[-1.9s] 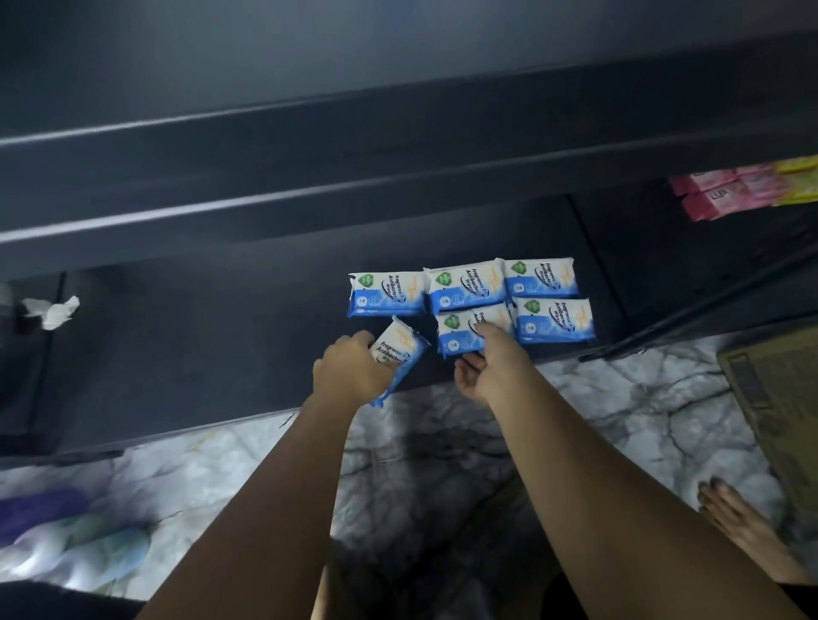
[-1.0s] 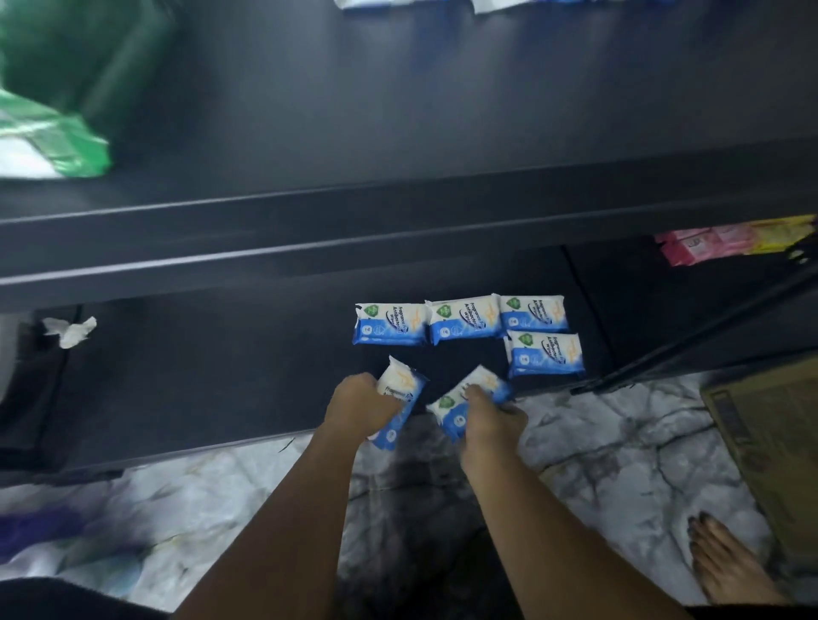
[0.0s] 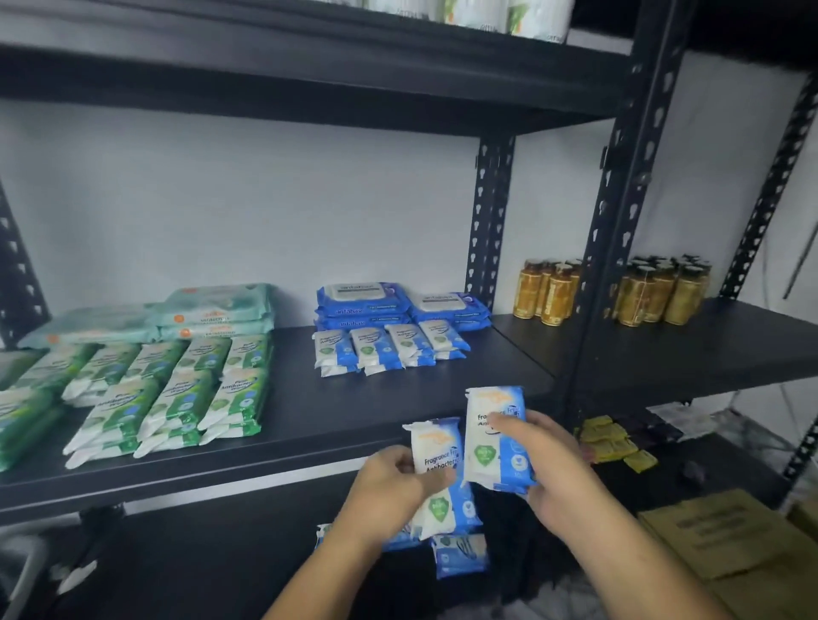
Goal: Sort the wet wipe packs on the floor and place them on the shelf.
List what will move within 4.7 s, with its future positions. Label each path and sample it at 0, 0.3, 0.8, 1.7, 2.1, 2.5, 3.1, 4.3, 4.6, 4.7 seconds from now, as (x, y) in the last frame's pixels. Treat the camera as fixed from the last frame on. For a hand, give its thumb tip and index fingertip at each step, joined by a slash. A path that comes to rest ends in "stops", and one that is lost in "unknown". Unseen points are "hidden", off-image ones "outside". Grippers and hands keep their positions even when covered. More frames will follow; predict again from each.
blue and white wet wipe packs: (441, 477) (456, 385) (455, 381) (485, 374) (494, 359) (482, 338) (464, 330) (465, 325) (474, 335) (474, 335)
blue and white wet wipe packs: (497, 438) (518, 362) (505, 376) (520, 365) (526, 355) (522, 341) (495, 333) (496, 329) stops
left hand: (459, 475)/(439, 473) (467, 367)/(434, 356) (464, 356)/(436, 376) (481, 394)/(498, 375) (492, 371)/(496, 346) (491, 362)/(488, 339) (485, 347)/(476, 326) (472, 344)/(474, 341) (441, 443)/(462, 443) (416, 500)/(435, 500)
right hand: (487, 426)/(494, 421) (508, 342)/(525, 340) (500, 352)/(512, 342) (527, 398)/(513, 378) (530, 390)/(517, 373) (512, 368)/(512, 349) (508, 349)/(498, 337) (506, 337)/(502, 319) (503, 426)/(505, 404) (486, 466)/(486, 452)

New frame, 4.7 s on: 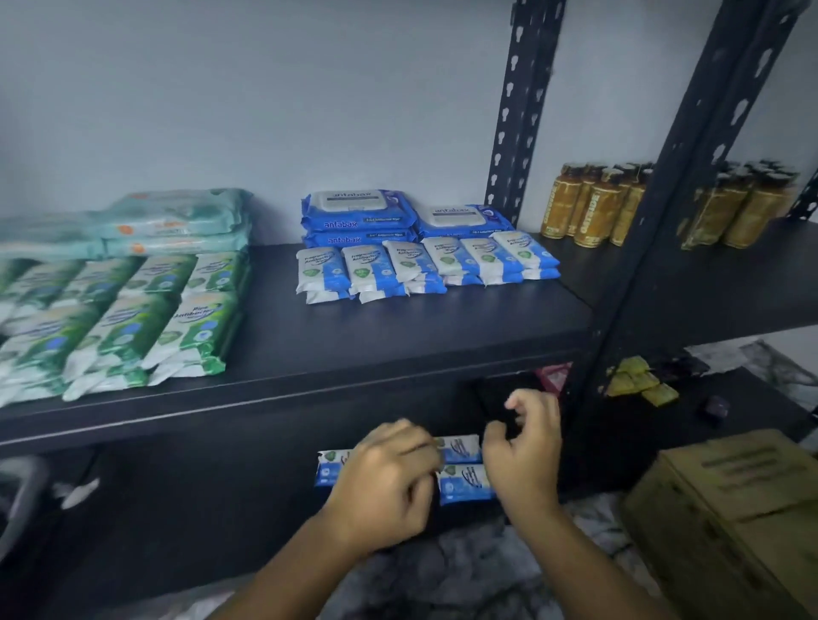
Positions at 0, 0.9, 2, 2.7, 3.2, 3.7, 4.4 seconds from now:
blue and white wet wipe packs: (334, 467) (344, 474) (344, 575) (320, 399) (323, 356) (313, 358) (329, 320)
blue and white wet wipe packs: (465, 482) (464, 490) (414, 538) (399, 347) (390, 348) (389, 348) (386, 315)
left hand: (415, 466)/(438, 467) (336, 463)/(341, 450) (341, 572)/(338, 585) (312, 383)/(291, 342) (312, 336)/(289, 341) (323, 417)/(328, 361) (317, 355)/(338, 325)
right hand: (501, 425)/(503, 409) (450, 481)/(447, 498) (405, 536)/(417, 545) (381, 340)/(385, 344) (382, 331)/(399, 344) (389, 414)/(376, 349) (391, 348)/(374, 316)

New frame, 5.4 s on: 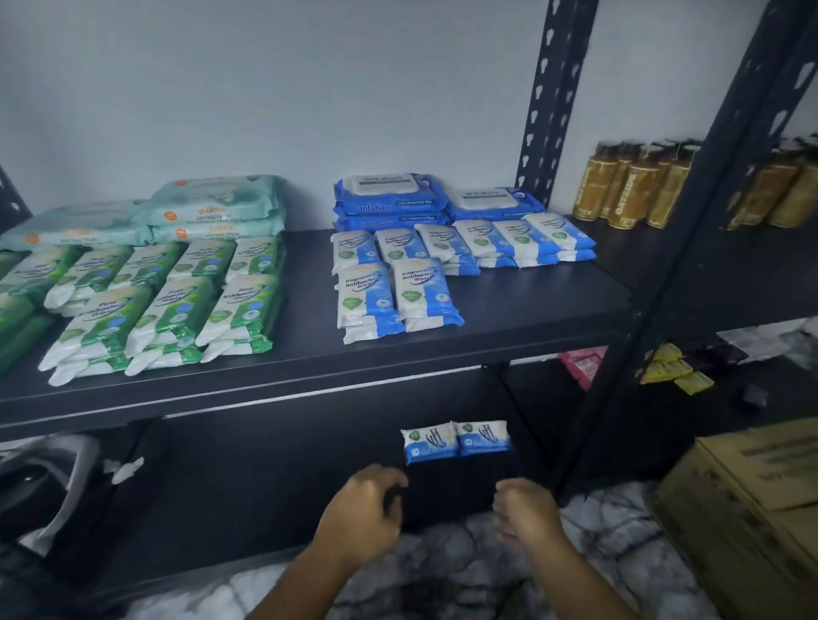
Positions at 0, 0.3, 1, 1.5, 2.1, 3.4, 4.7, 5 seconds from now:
blue and white wet wipe packs: (429, 442) (429, 442) (436, 442) (434, 457) (464, 514) (517, 306) (492, 287) (486, 281)
blue and white wet wipe packs: (483, 437) (483, 437) (481, 436) (481, 445) (519, 495) (543, 293) (532, 281) (528, 279)
left hand: (395, 501)/(408, 485) (409, 473)/(415, 458) (423, 439)/(421, 446) (431, 460)/(421, 462) (475, 511)/(460, 532) (528, 268)/(481, 261) (506, 323)/(498, 285) (496, 325)/(492, 277)
right hand: (502, 505)/(491, 493) (496, 464)/(494, 469) (480, 426)/(484, 445) (477, 445)/(490, 444) (522, 492)/(531, 491) (548, 272)/(550, 262) (545, 306)/(528, 280) (534, 308)/(522, 281)

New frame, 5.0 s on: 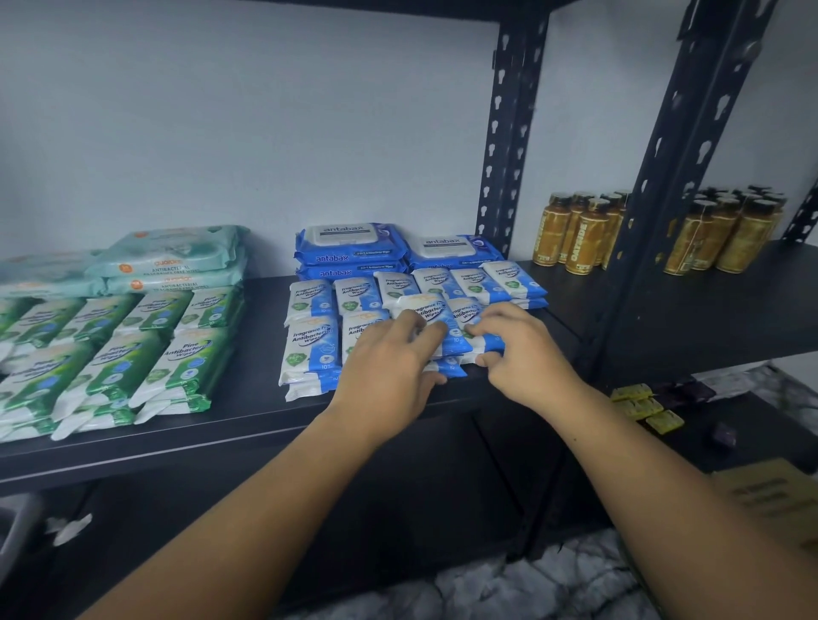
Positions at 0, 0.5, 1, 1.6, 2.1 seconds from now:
blue and white wet wipe packs: (474, 327) (478, 337) (474, 333) (495, 332) (494, 333)
left hand: (440, 376)/(436, 328) (443, 366)/(414, 287) (430, 366)/(404, 307) (443, 358)/(423, 320) (443, 358)/(425, 314)
right hand: (482, 357)/(469, 330) (459, 362)/(438, 297) (461, 343)/(445, 308) (538, 365)/(516, 332) (521, 351)/(509, 329)

